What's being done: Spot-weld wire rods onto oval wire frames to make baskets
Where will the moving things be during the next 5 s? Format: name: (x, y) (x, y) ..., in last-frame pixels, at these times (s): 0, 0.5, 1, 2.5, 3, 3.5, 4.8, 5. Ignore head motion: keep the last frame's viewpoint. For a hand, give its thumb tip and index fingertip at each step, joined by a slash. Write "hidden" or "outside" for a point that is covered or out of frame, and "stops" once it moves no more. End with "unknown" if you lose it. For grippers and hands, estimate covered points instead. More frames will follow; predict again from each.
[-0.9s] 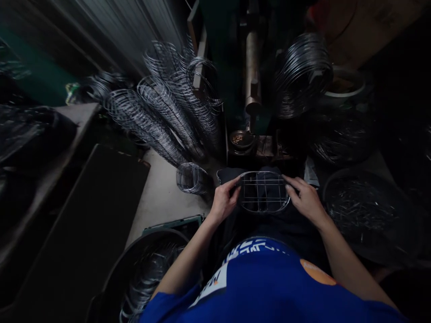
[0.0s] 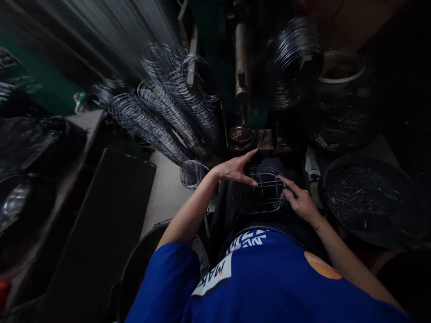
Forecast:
oval wire basket frame: (263, 189) (262, 168) (265, 174) (261, 177) (260, 168) (259, 158) (245, 138) (244, 136)
left hand: (254, 185)/(259, 150) (250, 174)/(249, 138) (258, 178)/(253, 151) (253, 181)/(247, 157) unknown
right hand: (284, 192)/(278, 178) (331, 187)/(333, 188) (329, 192)/(330, 194) (324, 194)/(325, 197) (327, 190)/(328, 190) (334, 155)/(333, 162) (256, 143)/(245, 142) (255, 141)/(245, 139)

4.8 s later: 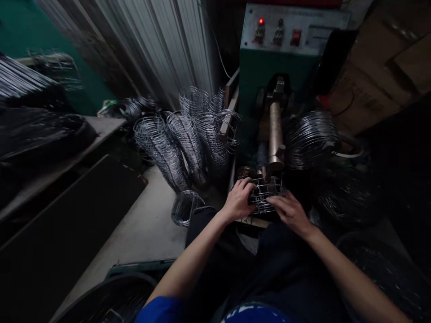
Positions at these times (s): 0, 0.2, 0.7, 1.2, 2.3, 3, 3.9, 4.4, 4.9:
oval wire basket frame: (264, 195) (264, 193) (262, 190) (260, 182) (264, 197) (268, 190) (266, 180) (261, 192) (262, 197)
left hand: (255, 205)/(256, 190) (255, 203)/(256, 187) (254, 197)/(255, 182) (254, 184)/(251, 171) (253, 206)/(249, 181) (258, 200)/(253, 177) (256, 189)/(247, 163) (249, 199)/(243, 177) (255, 205)/(253, 179)
right hand: (275, 204)/(265, 200) (274, 201)/(265, 198) (271, 192)/(268, 193) (272, 182)/(274, 182) (265, 203)/(260, 201) (272, 199)/(263, 196) (283, 189)/(280, 188) (288, 204)/(290, 198) (281, 203)/(276, 201)

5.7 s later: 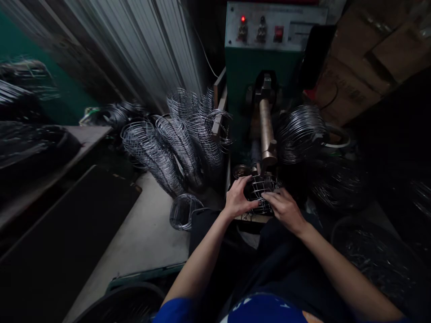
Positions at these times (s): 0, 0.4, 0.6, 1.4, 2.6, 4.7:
oval wire basket frame: (261, 192) (261, 189) (260, 189) (258, 179) (260, 190) (250, 183)
left hand: (258, 200)/(253, 176) (258, 195)/(252, 172) (258, 194)/(251, 172) (255, 185)/(244, 161) (251, 199)/(251, 166) (243, 193)/(223, 165)
right hand: (271, 200)/(260, 194) (269, 195)/(260, 191) (268, 193)/(260, 190) (283, 185)/(284, 184) (269, 199)/(259, 194) (343, 239)/(348, 243)

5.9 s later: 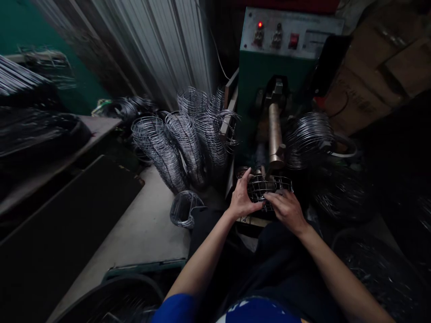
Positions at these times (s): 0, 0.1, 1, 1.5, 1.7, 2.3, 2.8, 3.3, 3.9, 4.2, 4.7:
oval wire basket frame: (269, 192) (269, 192) (268, 180) (262, 179) (259, 183) (260, 197) (265, 196) (265, 191) (264, 187) (266, 182) (261, 181)
left hand: (263, 203)/(249, 169) (263, 202)/(249, 168) (262, 184)/(248, 153) (253, 194)/(235, 169) (251, 192)/(232, 169) (252, 204)/(237, 171) (262, 208)/(255, 172) (264, 201)/(255, 167) (265, 191)/(252, 158) (264, 186)/(253, 152) (247, 166)/(247, 169)
right hand: (272, 201)/(263, 195) (273, 200)/(263, 194) (281, 183)/(282, 175) unknown

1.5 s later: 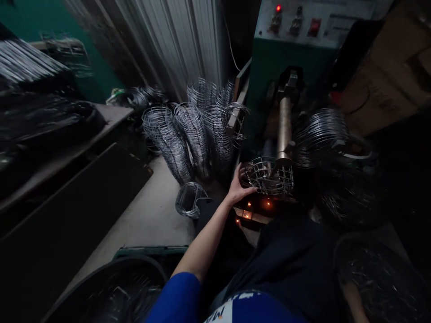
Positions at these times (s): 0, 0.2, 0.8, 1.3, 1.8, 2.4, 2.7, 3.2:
oval wire basket frame: (267, 177) (265, 180) (265, 194) (269, 194) (270, 189) (269, 185) (271, 180) (266, 179)
left hand: (257, 191)/(241, 165) (256, 188)/(238, 164) (256, 200)/(242, 166) (266, 206)/(261, 169) (268, 199)/(262, 164) (270, 189)/(259, 154) (270, 183)/(260, 149) (253, 162)/(253, 165)

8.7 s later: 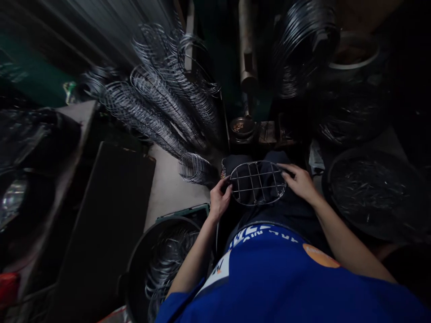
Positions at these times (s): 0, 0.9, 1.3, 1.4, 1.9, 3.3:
oval wire ring: (217, 220) (218, 223) (212, 206) (216, 160) (263, 186) (283, 175)
left hand: (232, 184)/(231, 176) (246, 203)/(234, 176) (231, 190)/(226, 170) (206, 176)/(203, 158) (233, 175)/(237, 165) (194, 237)/(189, 238)
right hand: (284, 173)/(277, 165) (287, 180)/(283, 169) (290, 172)/(285, 166) (293, 162)/(291, 151) (282, 166)/(276, 159) unknown

